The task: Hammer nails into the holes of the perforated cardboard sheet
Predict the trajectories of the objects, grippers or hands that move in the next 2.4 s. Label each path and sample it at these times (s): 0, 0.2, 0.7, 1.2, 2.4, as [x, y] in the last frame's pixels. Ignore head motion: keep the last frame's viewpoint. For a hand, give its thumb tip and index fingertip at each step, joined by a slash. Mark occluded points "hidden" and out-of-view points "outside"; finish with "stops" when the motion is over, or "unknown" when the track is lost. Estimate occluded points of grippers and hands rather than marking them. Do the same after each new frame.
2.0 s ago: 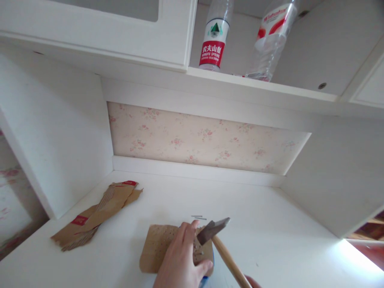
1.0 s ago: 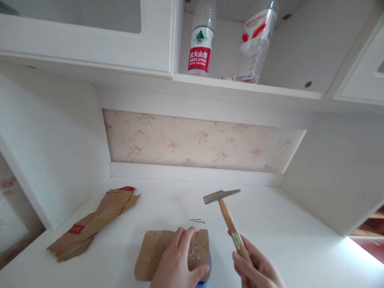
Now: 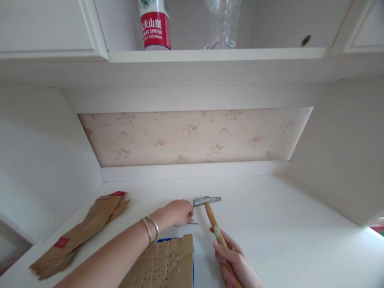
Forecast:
wooden-handled hammer: [216, 228] [216, 228] [216, 229] [217, 230] [219, 238]
small steel nail: [189, 221] [190, 221] [192, 220] [186, 206] [175, 267]
left hand: [192, 221]/[190, 217] [193, 222]/[192, 217] [192, 223]/[192, 218] [182, 209]/[188, 210] [174, 269]/[180, 267]

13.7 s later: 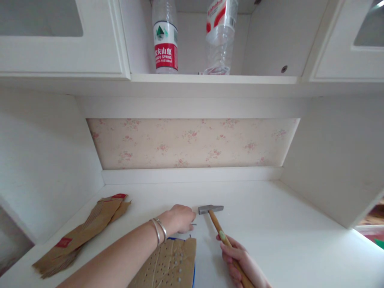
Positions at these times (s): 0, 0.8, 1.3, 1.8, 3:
perforated cardboard sheet: [164, 265] [164, 265] [164, 265] [170, 264] [189, 263]
small steel nail: [193, 224] [175, 228] [157, 233] [171, 241] [189, 237]
left hand: [193, 230]/[191, 222] [189, 217]/[199, 213] [157, 235]/[161, 231] [166, 247]/[172, 241] [185, 240]/[190, 245]

